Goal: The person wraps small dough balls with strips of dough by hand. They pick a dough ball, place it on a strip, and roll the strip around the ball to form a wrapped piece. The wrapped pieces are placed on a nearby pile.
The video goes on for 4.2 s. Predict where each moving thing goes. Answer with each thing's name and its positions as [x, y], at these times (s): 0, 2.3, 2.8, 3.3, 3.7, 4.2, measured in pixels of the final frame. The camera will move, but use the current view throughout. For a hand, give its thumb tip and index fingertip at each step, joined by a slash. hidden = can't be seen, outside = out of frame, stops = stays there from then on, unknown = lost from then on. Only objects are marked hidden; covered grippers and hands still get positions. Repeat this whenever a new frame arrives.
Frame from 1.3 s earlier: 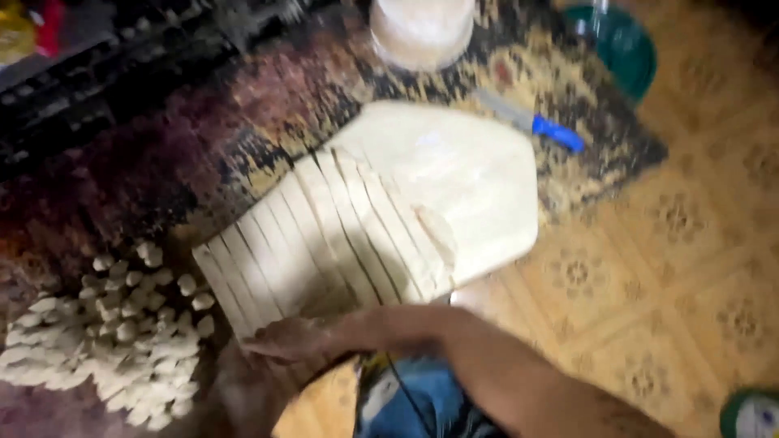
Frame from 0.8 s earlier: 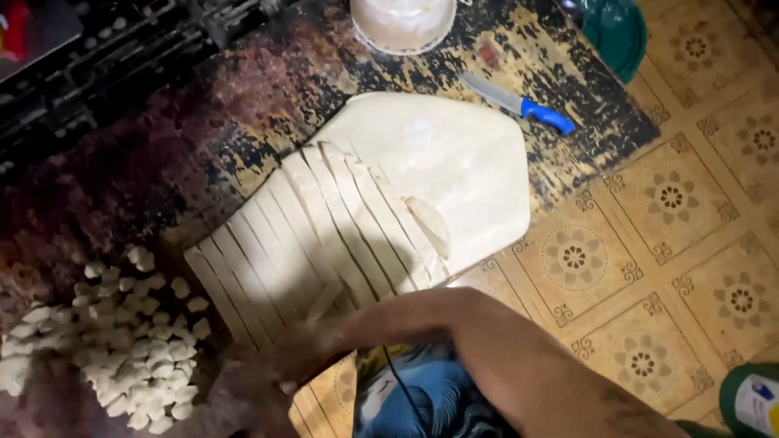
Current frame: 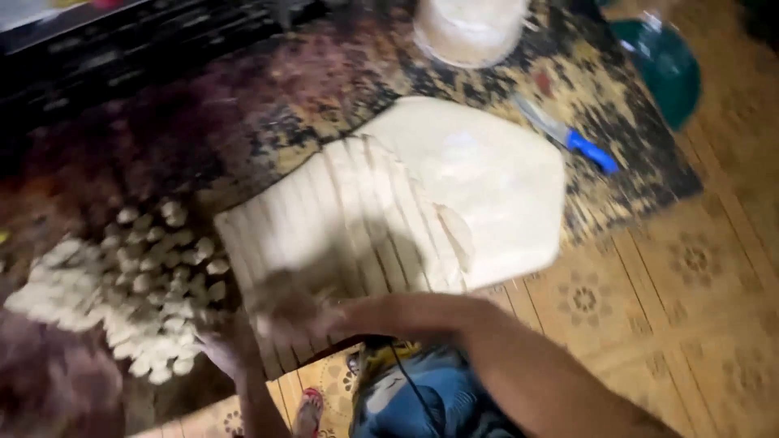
long dough strip: [304, 309] [284, 334] [300, 331] [300, 323] [309, 329] [233, 387]
left hand: [234, 313]/[219, 314] [219, 335]/[204, 345] [283, 328]/[290, 343] unknown
right hand: [280, 305]/[277, 306] [269, 358]/[269, 343] [309, 345]/[318, 336] [303, 337]/[301, 332] [323, 340]/[326, 339] [231, 406]/[251, 389]

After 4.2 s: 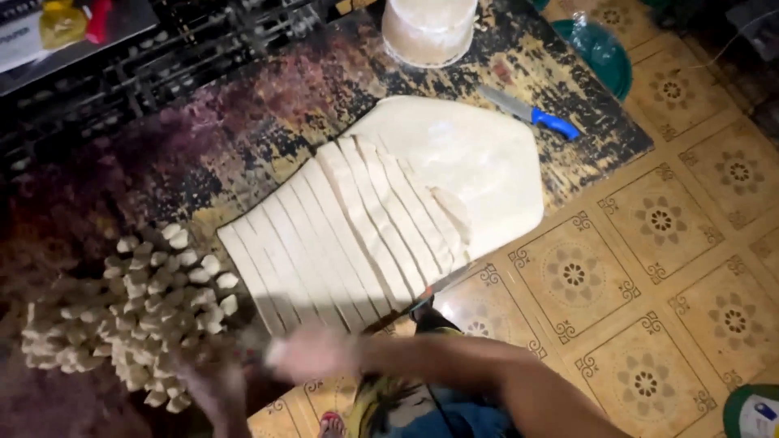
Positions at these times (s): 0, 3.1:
left hand: [220, 344]/[191, 343] [270, 332]/[272, 340]
right hand: [275, 369]/[288, 358] [301, 361]/[284, 348]

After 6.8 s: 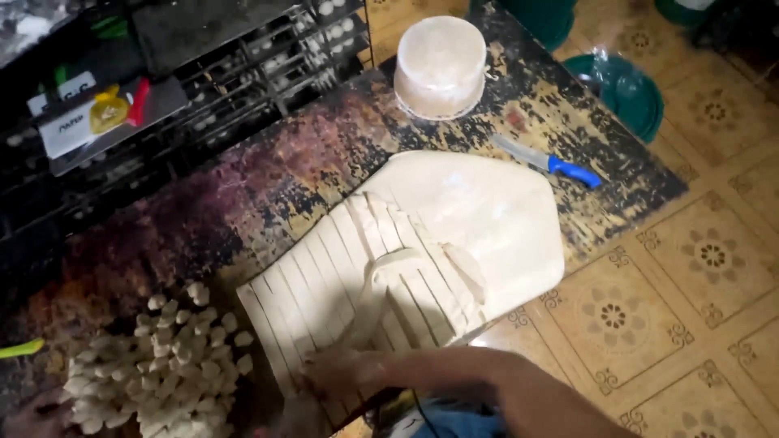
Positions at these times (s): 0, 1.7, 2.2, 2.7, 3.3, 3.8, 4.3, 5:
long dough strip: [371, 296] [373, 312] [358, 309] [367, 332] [364, 313] [369, 317] [372, 317] [372, 324]
left hand: [308, 387]/[301, 382] [288, 389]/[292, 394] [300, 380]/[304, 389] [218, 393]/[198, 396] [270, 378]/[268, 390] [299, 395]/[296, 397] [290, 346]/[300, 341] [287, 384]/[260, 353]
right hand: [315, 391]/[306, 381] [312, 393]/[314, 390] [306, 391]/[304, 381] [289, 407]/[291, 391] [321, 421]/[321, 404] [320, 401]/[327, 402] [297, 356]/[287, 351] [296, 377]/[290, 368]

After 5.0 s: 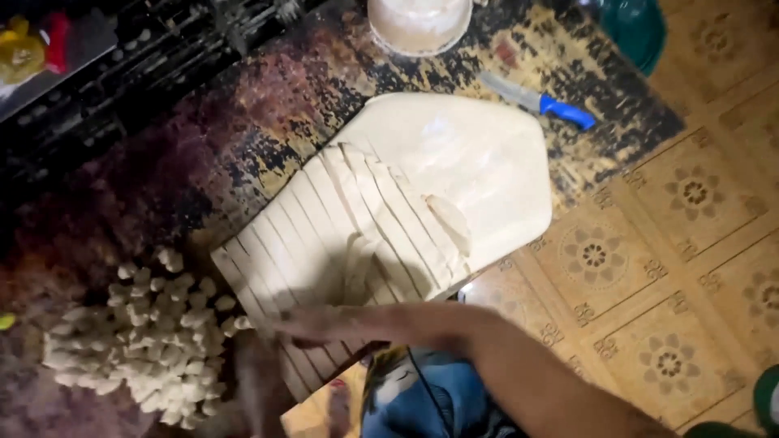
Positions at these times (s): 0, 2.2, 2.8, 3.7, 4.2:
long dough strip: [355, 280] [327, 295] [304, 318] [315, 317] [307, 314]
left hand: [272, 347]/[239, 319] [283, 324]/[270, 306] [254, 341]/[229, 334] [299, 325]/[306, 327] [229, 343]/[225, 340]
right hand: [281, 338]/[273, 330] [295, 339]/[267, 329] [292, 352]/[206, 348] [291, 354]/[275, 343] [271, 369]/[286, 347]

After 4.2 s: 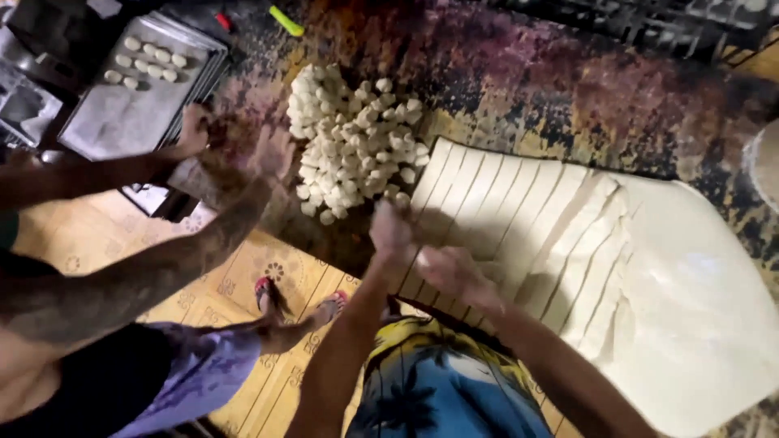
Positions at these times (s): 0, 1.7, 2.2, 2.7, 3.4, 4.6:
long dough strip: [477, 268] [478, 268] [448, 272] [430, 264] [421, 264] [412, 268]
left hand: [403, 214]/[401, 209] [439, 233]/[445, 200] [420, 245]/[412, 257] [434, 254]/[426, 270] [426, 246]/[414, 239] [405, 244]/[399, 257]
right hand: [418, 265]/[436, 264] [451, 254]/[437, 247] [432, 277]/[429, 271] [420, 279]/[417, 252] [417, 261]/[416, 244] [410, 276]/[416, 280]

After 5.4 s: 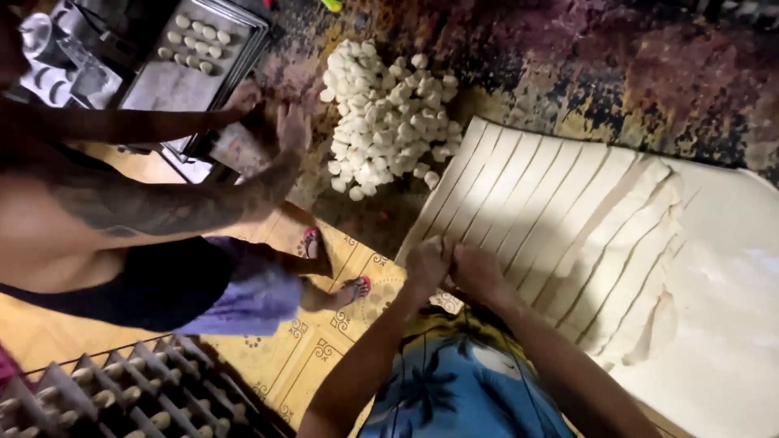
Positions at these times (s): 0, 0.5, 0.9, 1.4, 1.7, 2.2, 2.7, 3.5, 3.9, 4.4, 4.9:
long dough strip: [450, 258] [422, 242] hidden hidden hidden hidden hidden hidden hidden hidden hidden
left hand: [449, 237]/[440, 253] [426, 239]/[428, 230] [518, 280]/[508, 275] [550, 300]/[536, 297] [593, 377]/[591, 374] outside outside outside outside outside outside
right hand: [445, 269]/[457, 261] [440, 255]/[451, 249] [534, 273]/[541, 274] [646, 364]/[643, 347] outside/[559, 433] outside outside outside outside outside outside

